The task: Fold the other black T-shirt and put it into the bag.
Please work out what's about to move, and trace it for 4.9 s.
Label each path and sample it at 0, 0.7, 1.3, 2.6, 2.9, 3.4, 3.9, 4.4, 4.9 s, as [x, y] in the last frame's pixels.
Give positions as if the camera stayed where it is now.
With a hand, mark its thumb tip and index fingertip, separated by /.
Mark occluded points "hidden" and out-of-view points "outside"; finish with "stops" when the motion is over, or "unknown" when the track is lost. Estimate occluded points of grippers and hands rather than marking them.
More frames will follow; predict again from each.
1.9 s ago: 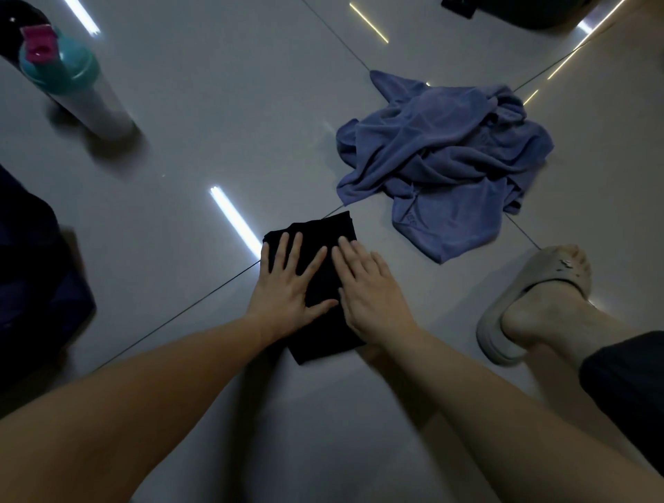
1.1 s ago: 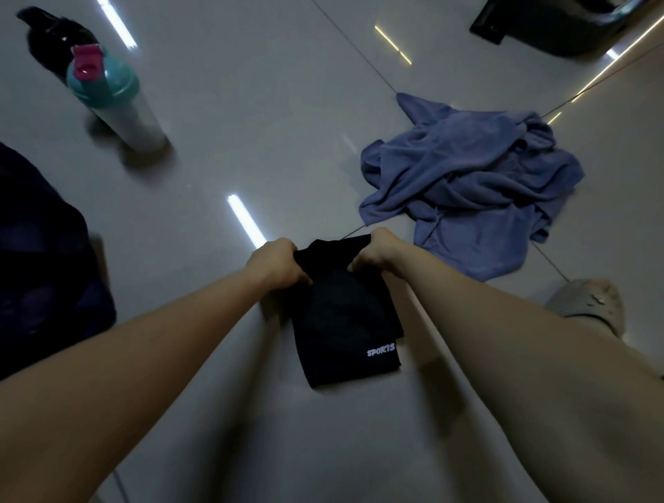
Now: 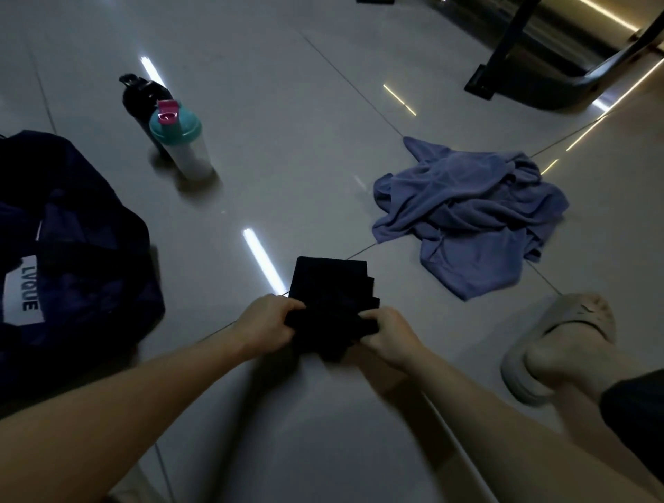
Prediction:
black T-shirt: [332, 303] [327, 299] [337, 301] [312, 314] [281, 285] [199, 232] outside outside [106, 240]
navy duffel bag: [62, 264] [62, 264] [62, 264] [62, 264] [62, 264] [62, 264] [62, 264] [75, 293] [90, 290]
left hand: [289, 327]/[299, 329] [295, 276]/[294, 294] [332, 293]/[327, 266] [316, 301]/[309, 290] [282, 271]/[280, 262] [185, 256]/[184, 218] outside outside outside
right hand: [356, 340]/[350, 334] [355, 274]/[360, 292] [358, 280]/[373, 277] [316, 314]/[342, 303] [287, 284]/[288, 272] [212, 218]/[222, 200] outside [14, 178]/outside [122, 212]/[117, 215]

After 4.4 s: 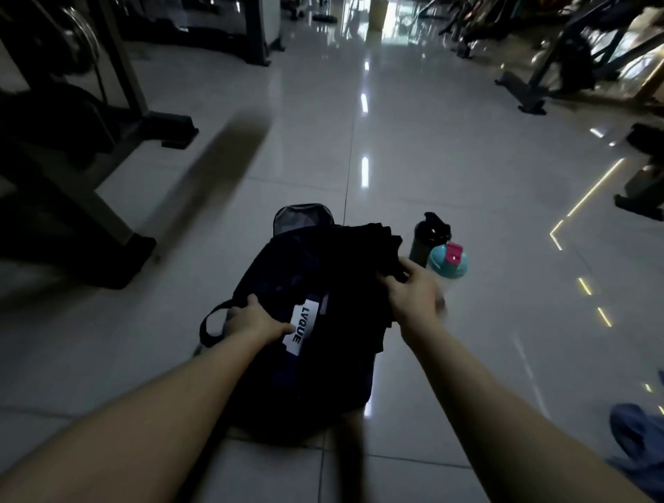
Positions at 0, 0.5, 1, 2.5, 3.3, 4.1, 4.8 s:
black T-shirt: [358, 285] [383, 332] [385, 347] [342, 331] [342, 362] [347, 360] [350, 359]
navy duffel bag: [301, 332] [315, 339] [319, 366] [319, 375] [310, 378] [317, 373] [318, 371]
left hand: [295, 328]/[251, 299] [280, 355]/[268, 361] [324, 324]/[309, 314] [308, 308]/[314, 299] [342, 345]/[345, 310] [346, 336]/[342, 306] [341, 329]/[339, 303]
right hand: [380, 275]/[375, 260] [407, 321]/[401, 319] [389, 327]/[393, 323] [367, 299]/[379, 299] [376, 294]/[379, 306] [402, 309]/[405, 308] [401, 331]/[404, 313]

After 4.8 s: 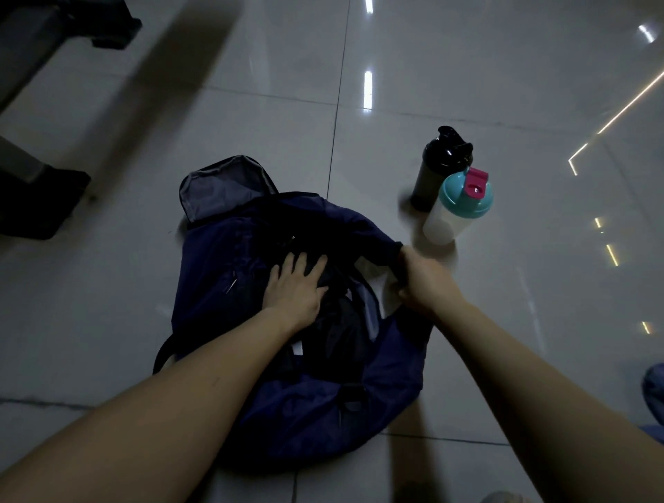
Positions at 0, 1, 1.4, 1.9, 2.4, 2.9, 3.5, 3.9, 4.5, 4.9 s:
black T-shirt: [334, 324] [323, 312] [322, 320] [318, 313] [318, 313] [318, 313] [318, 313] hidden hidden hidden
navy duffel bag: [303, 327] [293, 318] [291, 315] [290, 321] [287, 328] [287, 345] [296, 346] [319, 406] [414, 434] [412, 433]
left hand: [325, 285]/[323, 253] [318, 318]/[312, 265] [315, 319]/[309, 277] [292, 320]/[287, 270] [277, 311]/[245, 278] [239, 287]/[236, 291] [255, 333]/[247, 335] [251, 301]/[243, 297] [257, 292]/[254, 296] [362, 412]/[336, 327]
right hand: [399, 287]/[404, 265] [298, 197]/[307, 195] [285, 157]/[308, 175] [324, 227]/[334, 190] [362, 244]/[394, 232] [417, 231]/[422, 232] [401, 274]/[412, 286] [423, 283]/[423, 288] [487, 340]/[498, 372] [466, 384]/[461, 353]

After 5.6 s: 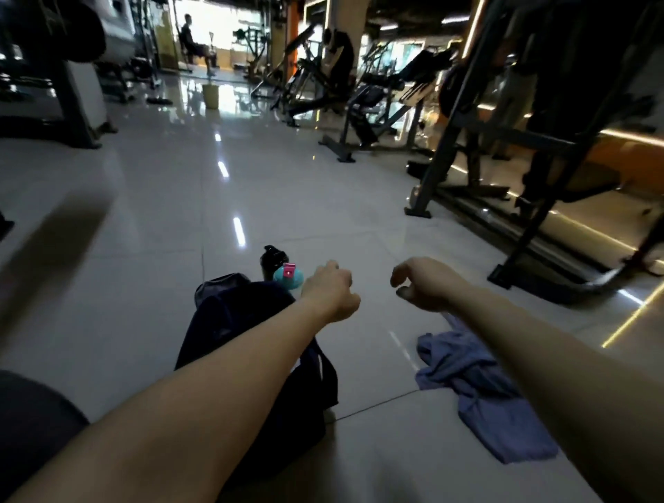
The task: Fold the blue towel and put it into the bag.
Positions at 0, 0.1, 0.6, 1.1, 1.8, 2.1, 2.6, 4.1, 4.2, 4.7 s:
blue towel: [462, 361] [462, 361] [462, 361] [462, 370] [476, 325] [483, 273] [455, 261] [430, 297] [421, 304] [391, 287]
left hand: [355, 293]/[347, 283] [394, 296]/[385, 281] [464, 363]/[451, 354] [437, 384]/[431, 378] [518, 247]/[534, 248] [541, 148]/[541, 156] [499, 133]/[509, 137] [440, 212]/[444, 211] [459, 244]/[459, 207] [436, 195]/[445, 197]
right hand: [398, 290]/[393, 285] [428, 290]/[423, 285] [507, 372]/[507, 372] [473, 416]/[477, 407] [519, 277]/[521, 267] [556, 200]/[568, 196] [591, 144]/[571, 164] [535, 210]/[525, 221] [504, 214]/[502, 224] [435, 258]/[431, 251]

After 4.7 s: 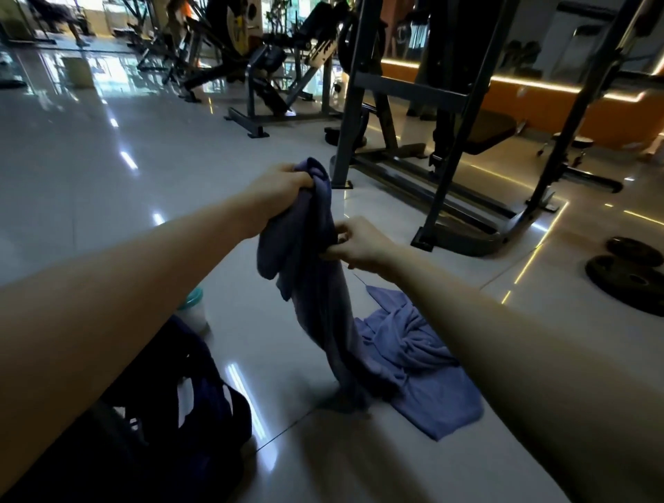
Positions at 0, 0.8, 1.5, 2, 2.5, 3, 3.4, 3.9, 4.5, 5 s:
blue towel: [314, 275] [314, 254] [320, 289] [331, 297] [358, 334] [344, 286] [323, 273] [335, 286] [341, 276] [343, 266]
left hand: [310, 181]/[319, 182] [238, 164]/[243, 174] [223, 202]/[218, 201] [220, 225]/[218, 231] [265, 261]/[267, 260] [315, 239]/[327, 222] [304, 212]/[315, 197] [318, 197]/[321, 204] [318, 213]/[328, 202] [310, 177]/[315, 189]
right hand: [323, 257]/[320, 247] [372, 276]/[363, 269] [401, 287]/[403, 287] [422, 309]/[430, 301] [415, 296]/[421, 303] [360, 228]/[342, 218] [330, 212]/[355, 224] [339, 198]/[344, 218] [333, 205]/[342, 214] [368, 201]/[365, 203]

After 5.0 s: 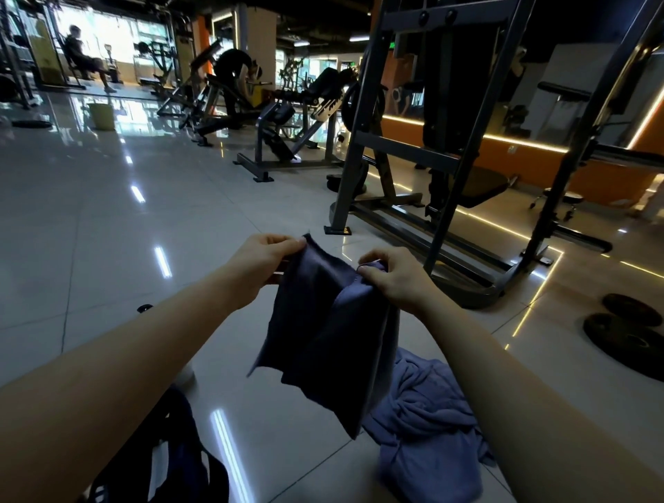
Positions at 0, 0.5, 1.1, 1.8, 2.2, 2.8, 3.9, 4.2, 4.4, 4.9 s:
blue towel: [332, 332] [313, 354] [329, 349] [324, 363] [351, 316] [391, 311] [457, 334] [417, 316] [375, 315] [339, 351]
left hand: [304, 244]/[308, 254] [322, 260]/[325, 263] [327, 257]/[331, 260] [330, 252]/[339, 253] [318, 293]/[323, 285] [360, 312]/[352, 297] [392, 325]/[381, 325] [346, 288]/[342, 287] [313, 280]/[314, 278] [285, 283]/[279, 286]
right hand: [359, 268]/[357, 268] [336, 260]/[329, 263] [339, 258]/[334, 259] [340, 252]/[338, 255] [384, 220]/[380, 225] [424, 187]/[419, 193] [528, 221]/[517, 228] [510, 243]/[504, 246] [473, 264]/[463, 261] [450, 291]/[447, 284]

